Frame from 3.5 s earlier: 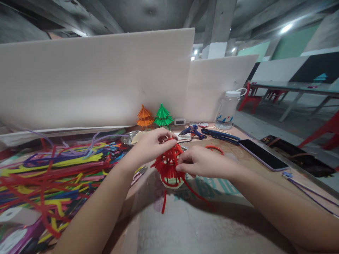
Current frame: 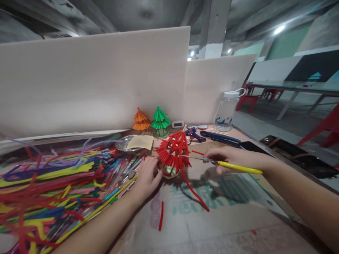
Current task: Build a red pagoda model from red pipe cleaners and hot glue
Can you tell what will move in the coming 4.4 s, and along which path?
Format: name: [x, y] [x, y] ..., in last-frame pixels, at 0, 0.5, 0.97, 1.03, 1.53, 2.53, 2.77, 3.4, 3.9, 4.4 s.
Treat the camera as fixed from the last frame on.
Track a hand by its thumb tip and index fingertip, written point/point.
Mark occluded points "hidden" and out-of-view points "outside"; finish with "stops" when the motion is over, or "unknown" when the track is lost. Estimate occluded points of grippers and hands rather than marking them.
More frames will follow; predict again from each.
red pipe cleaner pagoda: [174, 153] [177, 154] [178, 154] [178, 154] [177, 154] [170, 158] [167, 155] [165, 157] [166, 160] [166, 161]
red and yellow handled scissors: [220, 163] [217, 165] [217, 165] [217, 165] [218, 166] [204, 153] [201, 153] [201, 151] [222, 155] [222, 155]
long red pipe cleaner: [192, 190] [190, 193] [190, 193] [190, 194] [187, 208] [215, 205] [215, 205] [215, 205] [191, 188] [195, 150]

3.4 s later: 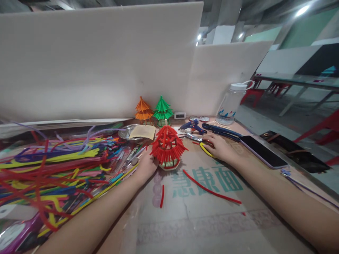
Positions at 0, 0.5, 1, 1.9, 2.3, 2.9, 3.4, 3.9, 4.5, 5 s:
blue hot glue gun: [192, 126] [192, 126] [192, 126] [192, 126] [192, 126] [192, 126] [192, 126] [192, 125] [201, 113] [228, 113]
long red pipe cleaner: [210, 191] [190, 175] [196, 142] [173, 126] [189, 124] [177, 130] [148, 149] hidden hidden hidden
right hand: [204, 144]/[201, 139] [194, 184]/[194, 181] [204, 149]/[204, 152] [174, 130]/[175, 134] [188, 128]/[189, 136] [180, 137]/[180, 141] [182, 136]/[182, 145] [196, 130]/[197, 124] [197, 121]/[193, 121] [209, 118]/[202, 120]

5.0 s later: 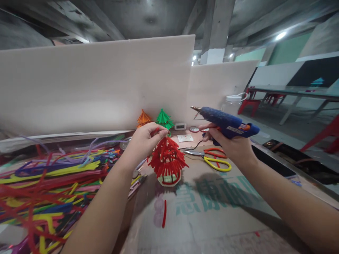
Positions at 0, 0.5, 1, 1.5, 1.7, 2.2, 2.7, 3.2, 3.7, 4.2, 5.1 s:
blue hot glue gun: [225, 122] [206, 143] [201, 147] [200, 147] [201, 149] [200, 149] [201, 149] [200, 149] [200, 151] [200, 152] [207, 146]
right hand: [208, 128]/[202, 130] [193, 151]/[194, 146] [188, 154]/[196, 151] [189, 154]/[195, 151] [188, 155]/[193, 152] [188, 155]/[192, 150] [188, 157]/[192, 150] [189, 157]/[193, 151] [188, 158]/[190, 151] [189, 159]/[188, 150] [195, 156]/[197, 153]

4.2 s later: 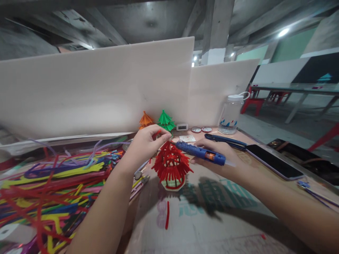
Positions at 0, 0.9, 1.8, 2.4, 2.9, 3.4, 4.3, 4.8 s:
blue hot glue gun: [202, 152] [208, 146] [203, 152] [204, 152] [203, 152] [206, 151] [194, 134] hidden
long red pipe cleaner: hidden hidden hidden hidden hidden hidden [147, 142] [155, 154]
left hand: [171, 135]/[170, 139] [169, 134]/[167, 138] [169, 134]/[167, 138] [169, 134]/[168, 138] [169, 134]/[167, 138] [170, 134]/[168, 138] [157, 126]/[159, 124] [160, 126]/[161, 125]
right hand: [190, 159]/[190, 151] [197, 156]/[198, 154] [194, 164]/[195, 153] [195, 164]/[195, 154] [195, 164]/[196, 154] [200, 163]/[202, 154] [193, 138]/[193, 136] unknown

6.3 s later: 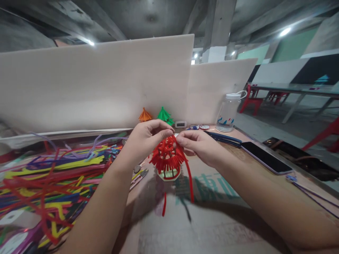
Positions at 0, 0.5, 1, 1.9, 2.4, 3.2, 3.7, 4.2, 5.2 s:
long red pipe cleaner: [187, 167] [211, 169] [200, 173] [201, 174] [198, 176] [196, 174] [176, 168] [174, 168] [183, 173]
left hand: [174, 131]/[174, 135] [172, 138]/[172, 141] [165, 126]/[165, 126] [174, 130]/[172, 135] stops
right hand: [175, 139]/[178, 148] [172, 145]/[179, 149] [177, 140]/[182, 148] [177, 142]/[183, 150] [176, 145]/[181, 153] [174, 144]/[179, 152] [177, 152]/[193, 162] [173, 160]/[171, 168] [174, 157]/[177, 168]

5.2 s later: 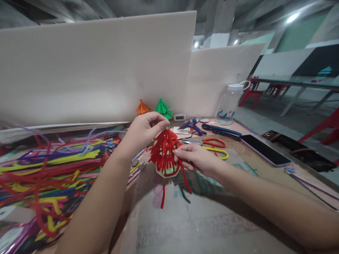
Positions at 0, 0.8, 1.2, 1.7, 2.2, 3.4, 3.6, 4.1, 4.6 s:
red pipe cleaner pagoda: [166, 152] [167, 153] [166, 153] [166, 153] [167, 150] [169, 152] [172, 148] [174, 147] [175, 148]
red and yellow handled scissors: [207, 145] [207, 145] [207, 145] [207, 145] [207, 145] [221, 131] [220, 135] [218, 144] [215, 156]
long red pipe cleaner: [182, 167] [184, 167] [180, 166] [182, 168] [174, 163] [174, 166] [174, 163] [173, 162] [175, 165]
left hand: [170, 122]/[167, 127] [169, 122]/[167, 127] [169, 122]/[167, 127] [169, 122]/[167, 127] [168, 120]/[167, 124] [168, 173]/[168, 155] [171, 165]/[169, 158] [168, 162]/[167, 154] [168, 163]/[166, 154]
right hand: [172, 151]/[176, 161] [173, 151]/[178, 161] [172, 151]/[174, 162] [172, 151]/[175, 162] [184, 140]/[187, 149] [213, 136]/[211, 127] unknown

